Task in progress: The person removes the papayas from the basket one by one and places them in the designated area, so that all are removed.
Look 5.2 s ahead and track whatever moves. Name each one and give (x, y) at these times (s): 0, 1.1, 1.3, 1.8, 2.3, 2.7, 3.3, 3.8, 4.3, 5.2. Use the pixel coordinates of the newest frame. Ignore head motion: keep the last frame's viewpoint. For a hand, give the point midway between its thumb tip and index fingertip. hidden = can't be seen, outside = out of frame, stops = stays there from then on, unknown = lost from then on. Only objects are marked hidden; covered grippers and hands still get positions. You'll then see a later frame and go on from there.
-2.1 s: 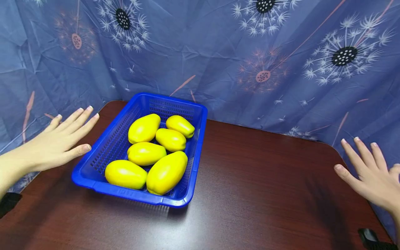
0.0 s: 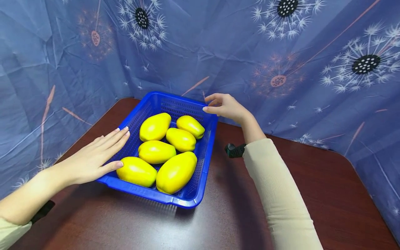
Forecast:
small yellow papaya: (190, 126) (188, 125) (187, 122) (185, 113) (189, 107) (200, 105) (221, 113) (234, 123) (236, 131) (235, 135)
right hand: (208, 104) (187, 120) (188, 116) (188, 105) (195, 98) (207, 97) (230, 105) (243, 116) (244, 125) (240, 130)

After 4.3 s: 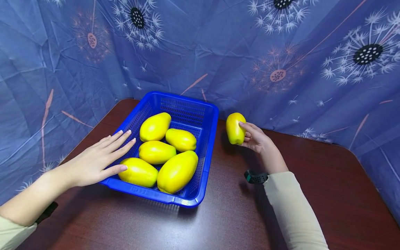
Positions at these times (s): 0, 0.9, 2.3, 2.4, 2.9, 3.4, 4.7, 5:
right hand: (244, 123) (240, 127) (244, 125) (244, 125) (246, 125) (253, 121) (216, 104) (203, 105)

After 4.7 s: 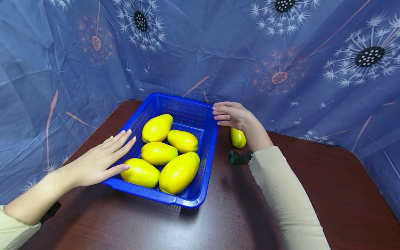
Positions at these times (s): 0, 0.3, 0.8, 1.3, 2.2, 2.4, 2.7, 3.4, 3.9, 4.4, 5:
small yellow papaya: (183, 141) (183, 141) (183, 141) (183, 141) (183, 140) (183, 140) (182, 139) (182, 131) (189, 114) (208, 109) (232, 111)
right hand: (218, 106) (205, 106) (191, 110) (185, 122) (182, 135) (182, 134) (183, 133) (184, 124) (194, 108) (215, 101) (242, 104)

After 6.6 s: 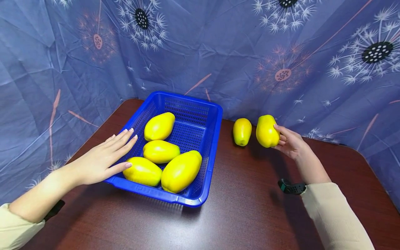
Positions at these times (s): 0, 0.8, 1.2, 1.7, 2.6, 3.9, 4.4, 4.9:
small yellow papaya: (267, 131) (264, 137) (262, 137) (263, 136) (260, 135) (264, 136) stops
right hand: (279, 126) (275, 133) (272, 133) (272, 131) (272, 131) (260, 102) (233, 98) (210, 99)

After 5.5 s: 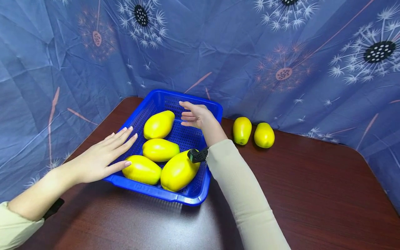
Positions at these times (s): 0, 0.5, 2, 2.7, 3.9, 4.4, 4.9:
plump yellow papaya: (159, 125) (159, 125) (157, 124) (159, 112) (197, 103) (210, 103) (229, 106)
right hand: (186, 104) (177, 113) (162, 120) (170, 107) (209, 95) (223, 96) (239, 99)

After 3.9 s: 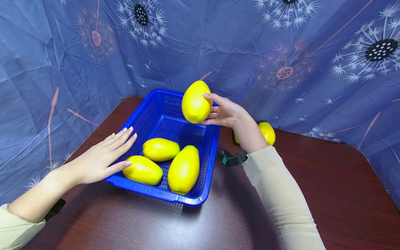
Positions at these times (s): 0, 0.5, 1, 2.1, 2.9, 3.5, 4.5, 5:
plump yellow papaya: (197, 102) (211, 102) (230, 105) (265, 111) (283, 125) (291, 139) (289, 145) (288, 141)
right hand: (209, 95) (223, 95) (240, 99) (277, 104) (294, 120) (303, 135) (300, 141) (299, 137)

